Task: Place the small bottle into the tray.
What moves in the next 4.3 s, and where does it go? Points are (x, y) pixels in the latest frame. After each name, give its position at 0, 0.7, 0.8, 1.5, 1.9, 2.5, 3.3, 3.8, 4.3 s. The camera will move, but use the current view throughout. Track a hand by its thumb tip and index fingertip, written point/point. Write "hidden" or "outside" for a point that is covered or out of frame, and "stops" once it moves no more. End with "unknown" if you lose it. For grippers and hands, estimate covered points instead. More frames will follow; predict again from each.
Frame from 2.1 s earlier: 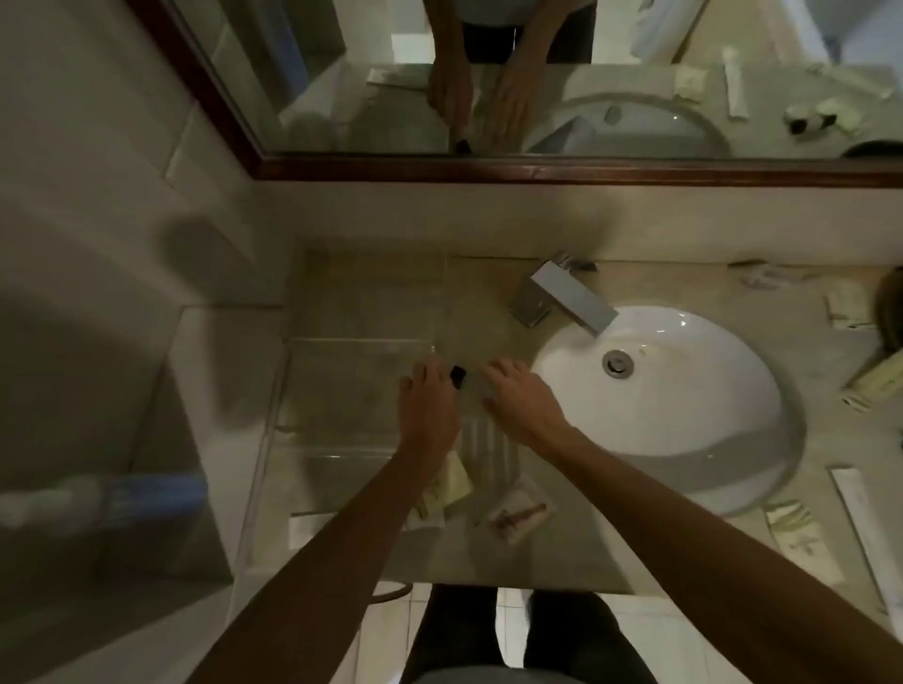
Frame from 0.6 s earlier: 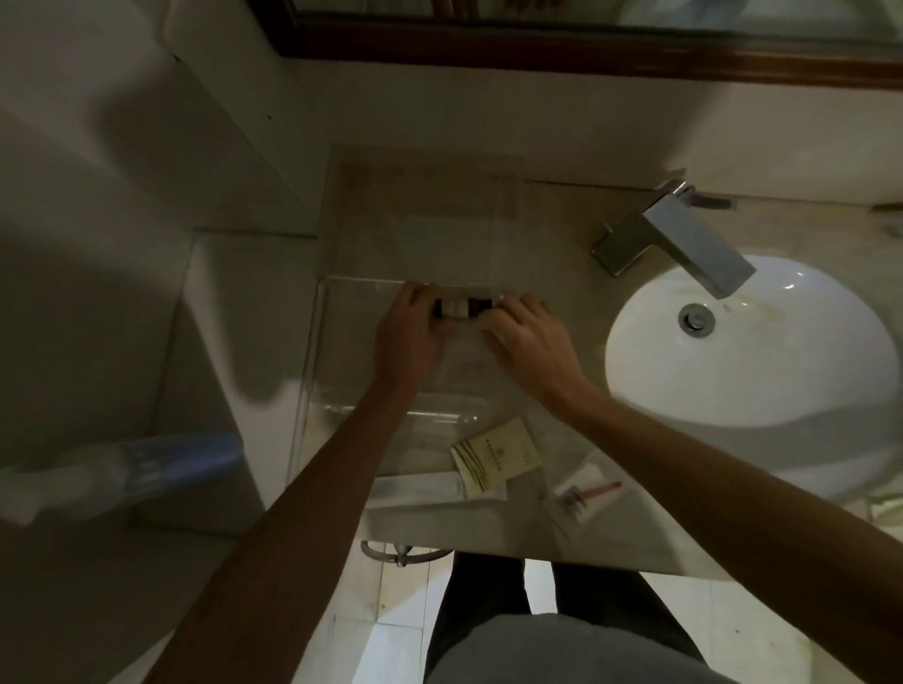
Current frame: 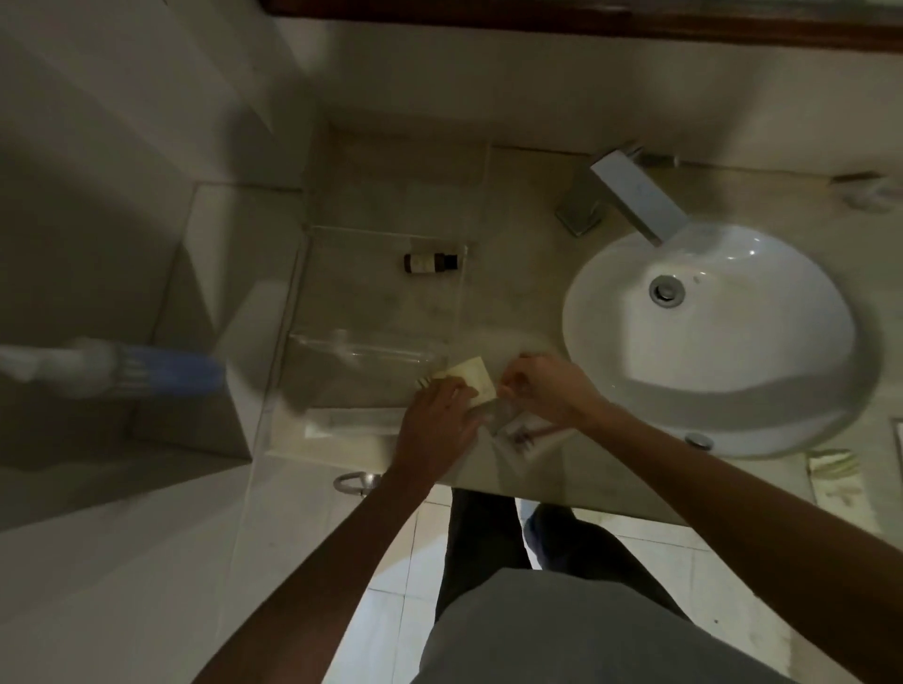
clear packet with white and red contents: (528, 430) (544, 406) (546, 404) (583, 398) hidden hidden hidden hidden hidden
left hand: (482, 412)/(469, 398) (529, 441)/(510, 406) (538, 430)/(519, 388) (858, 417)/(872, 362) outside outside outside outside (879, 333)/outside
right hand: (502, 392)/(507, 384) (558, 440)/(567, 376) (553, 428)/(562, 375) outside outside outside outside outside outside

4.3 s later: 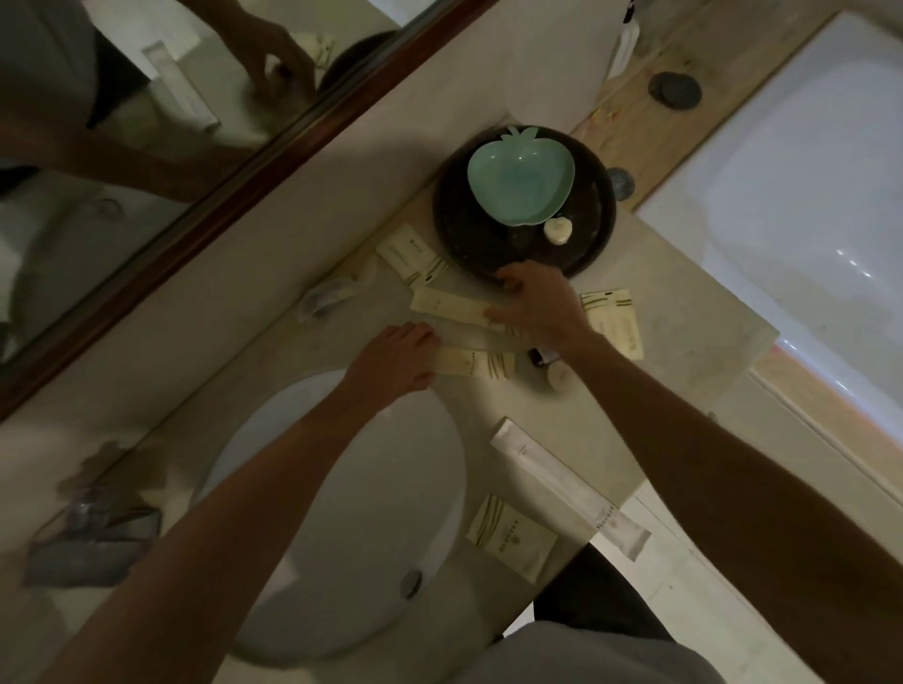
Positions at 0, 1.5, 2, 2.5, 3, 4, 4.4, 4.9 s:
small dark bottle with white label: (542, 355) (539, 356) (549, 352) (527, 354) (499, 362) outside outside outside
long yellow sachet: (449, 361) (429, 344) (490, 385) (477, 386) (435, 421) outside outside outside
long yellow sachet: (467, 310) (454, 337) (487, 356) (474, 360) (426, 398) outside outside outside
left hand: (426, 379)/(429, 350) (470, 355)/(430, 317) (486, 404)/(489, 358) (437, 418)/(439, 349) (388, 410)/(390, 387) outside outside outside
right hand: (490, 311)/(497, 276) (520, 321)/(523, 304) (559, 361)/(559, 349) (522, 361)/(536, 349) (498, 375)/(512, 356) outside outside outside

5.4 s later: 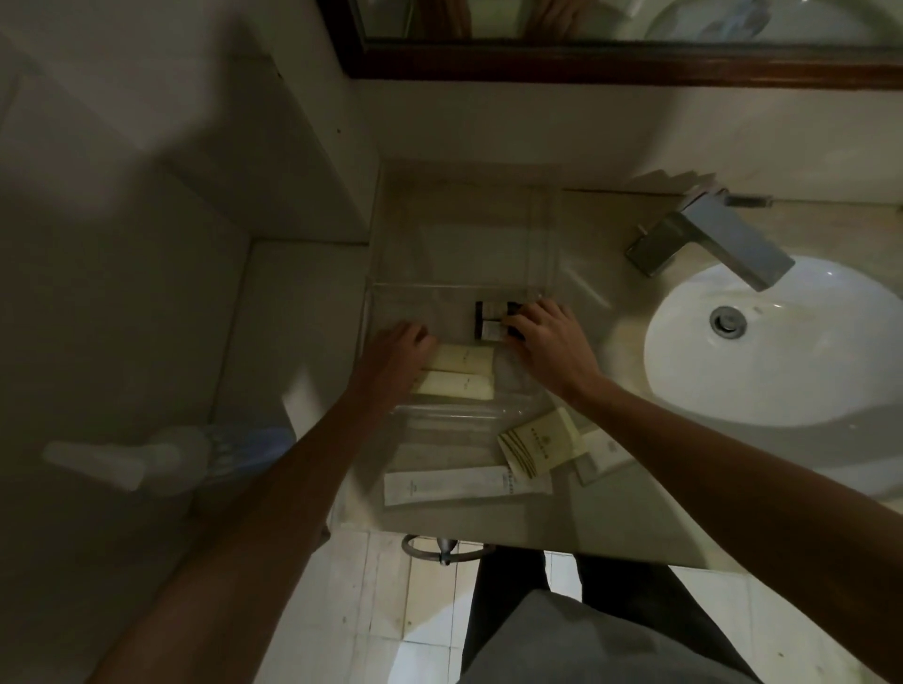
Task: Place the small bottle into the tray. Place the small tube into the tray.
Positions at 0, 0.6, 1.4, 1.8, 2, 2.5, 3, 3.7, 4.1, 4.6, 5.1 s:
yellow striped square packet: (540, 443) (555, 440) (426, 365) (439, 371) (424, 367) (412, 370) stops
left hand: (397, 375)/(424, 348) (560, 475)/(546, 437) (429, 403)/(417, 337) (426, 385)/(424, 351) (416, 385)/(407, 352) (826, 390)/(839, 340) outside outside outside outside outside
right hand: (511, 338)/(510, 324) (554, 473)/(549, 411) (421, 403)/(436, 335) (475, 376)/(483, 340) (483, 371)/(489, 337) outside outside outside outside outside outside

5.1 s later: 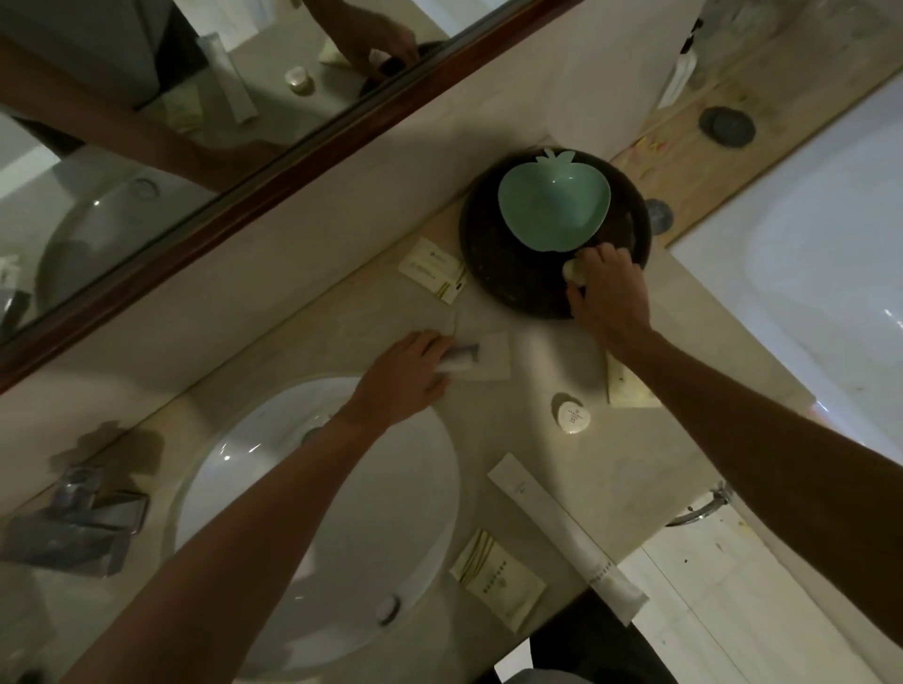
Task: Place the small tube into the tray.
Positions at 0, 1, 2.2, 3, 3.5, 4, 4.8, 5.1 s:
small tube in clear wrapper: (461, 355) (163, 625) outside outside outside outside hidden hidden
small round white box: (576, 271) (206, 585) outside stops
left hand: (448, 378)/(448, 337) outside/(135, 641) outside outside outside outside outside outside
right hand: (572, 282)/(583, 262) (185, 624)/(205, 577) outside outside outside outside outside outside

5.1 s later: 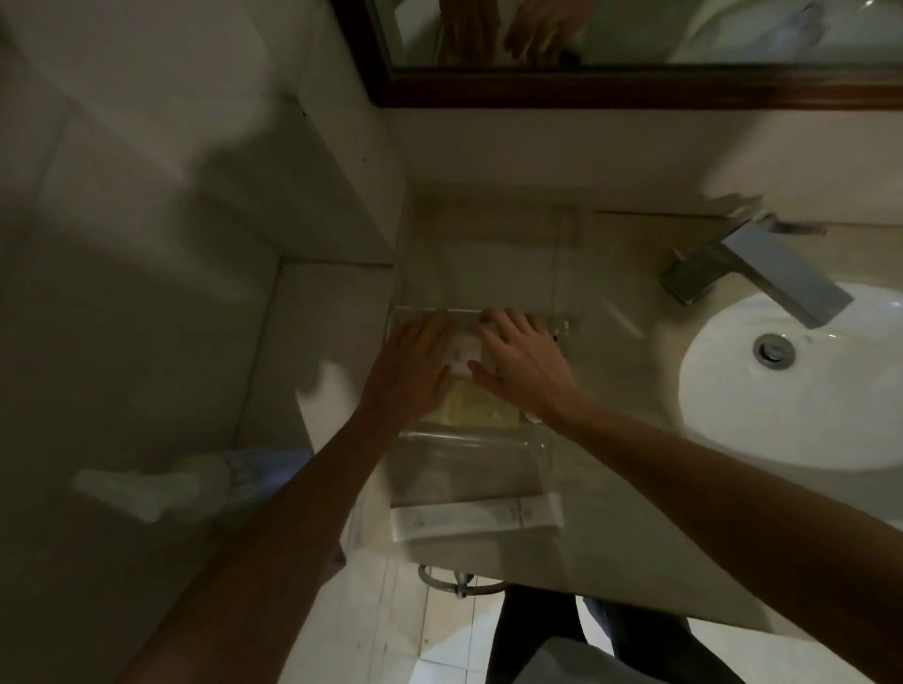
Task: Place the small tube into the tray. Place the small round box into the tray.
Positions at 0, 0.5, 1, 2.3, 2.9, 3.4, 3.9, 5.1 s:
left hand: (450, 371)/(448, 325) (450, 351)/(460, 326) (444, 358)/(459, 328) outside outside outside outside outside
right hand: (472, 363)/(478, 328) (484, 352)/(481, 331) (480, 352)/(489, 345) outside outside outside outside outside

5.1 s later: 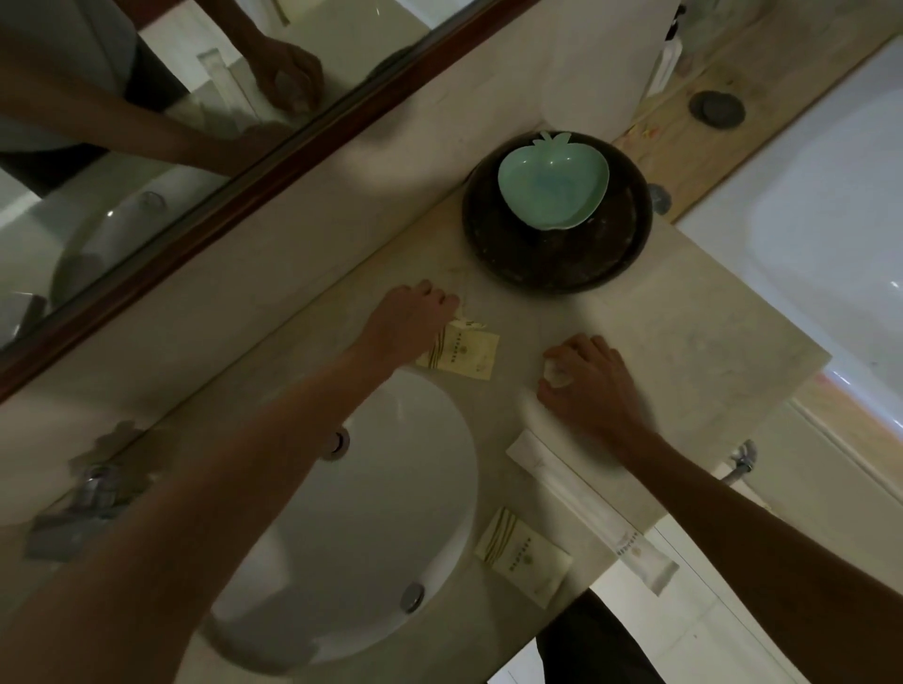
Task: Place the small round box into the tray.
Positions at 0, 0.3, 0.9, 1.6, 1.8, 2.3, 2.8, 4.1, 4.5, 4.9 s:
small round white box: (557, 372) (582, 385) (591, 391) (598, 382) (597, 382) (597, 383) (600, 380) (390, 509) outside outside
yellow striped square packet: (463, 351) (463, 351) (484, 358) (447, 345) (436, 341) (483, 360) (487, 352) (330, 526) outside outside
small cream striped packet: (446, 317) (444, 344) (459, 352) (505, 350) (515, 341) (469, 346) (476, 348) (313, 532) outside outside
left hand: (426, 329)/(437, 311) (412, 354)/(427, 337) (435, 376)/(455, 317) (479, 343)/(492, 292) (530, 374)/(502, 305) (449, 369)/(473, 314) (469, 367)/(486, 319) (308, 578)/(317, 495) outside outside
right hand: (544, 385)/(552, 362) (570, 400)/(578, 373) (566, 401)/(584, 367) (589, 397)/(592, 366) (589, 400)/(592, 369) (588, 396)/(594, 369) (589, 390)/(605, 373) (392, 534)/(400, 496) outside outside

